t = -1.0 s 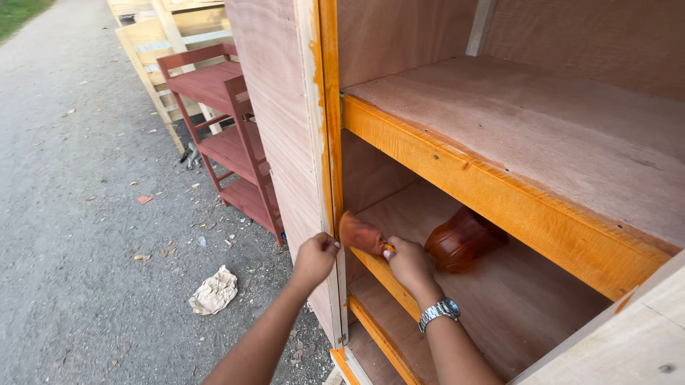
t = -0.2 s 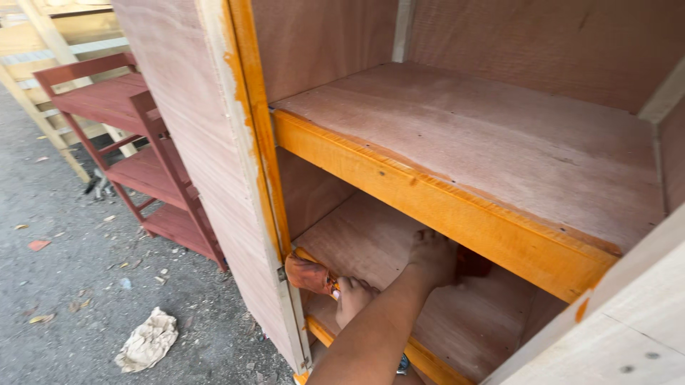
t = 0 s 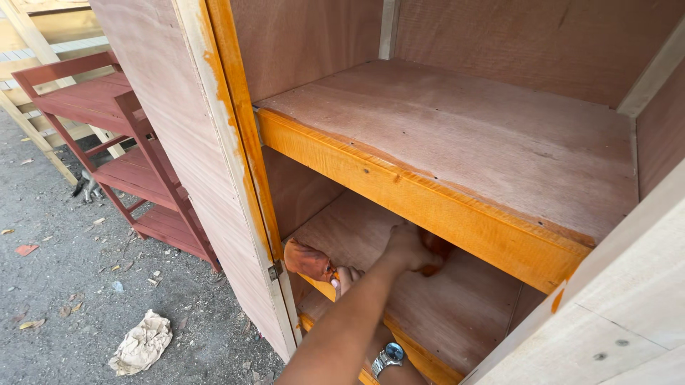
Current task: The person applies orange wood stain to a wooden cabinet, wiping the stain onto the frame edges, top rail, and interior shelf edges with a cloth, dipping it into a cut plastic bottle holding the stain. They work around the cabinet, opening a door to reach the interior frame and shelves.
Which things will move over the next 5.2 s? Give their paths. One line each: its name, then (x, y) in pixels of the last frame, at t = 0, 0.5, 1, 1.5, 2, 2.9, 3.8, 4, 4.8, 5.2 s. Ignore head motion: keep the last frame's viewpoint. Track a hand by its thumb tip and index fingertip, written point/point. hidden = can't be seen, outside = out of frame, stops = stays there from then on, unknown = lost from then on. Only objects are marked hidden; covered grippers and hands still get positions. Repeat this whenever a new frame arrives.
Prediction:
orange-stained cloth applicator: (309, 261) (293, 258) (297, 249) (295, 248) (281, 187) (290, 222) (268, 140) (269, 123) (267, 112) outside
left hand: (441, 265)/(424, 224) (388, 265)/(377, 250) (258, 242)/(231, 228) (254, 239)/(246, 233) (254, 244)/(243, 230) (263, 240)/(249, 243) (253, 204)/(236, 212) (253, 197)/(234, 204) (246, 181)/(232, 189) (229, 164)/(221, 172)
right hand: (333, 308)/(333, 300) (328, 274)/(329, 266) (321, 258)/(329, 253) (315, 249)/(322, 245) (299, 208)/(309, 202) (314, 227)/(322, 224) (305, 148)/(306, 152) (306, 131)/(308, 138) (304, 101)/(309, 105) outside

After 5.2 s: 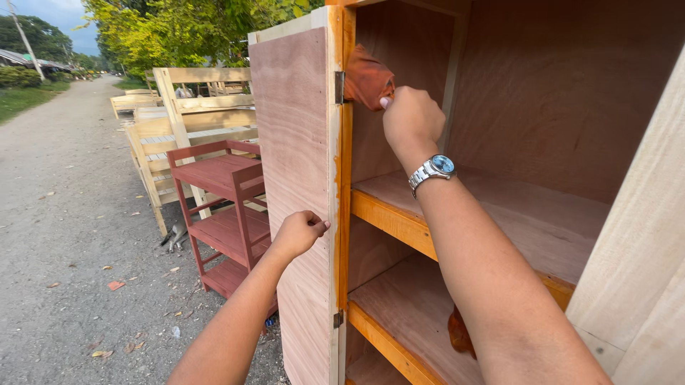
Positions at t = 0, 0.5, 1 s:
orange-stained cloth applicator: (368, 79) (358, 76) (370, 138)
left hand: (328, 224)/(320, 229) (305, 207)/(296, 209) (320, 199)/(313, 202)
right hand: (386, 101)/(396, 113) (377, 117)/(380, 88) (377, 164)/(379, 151)

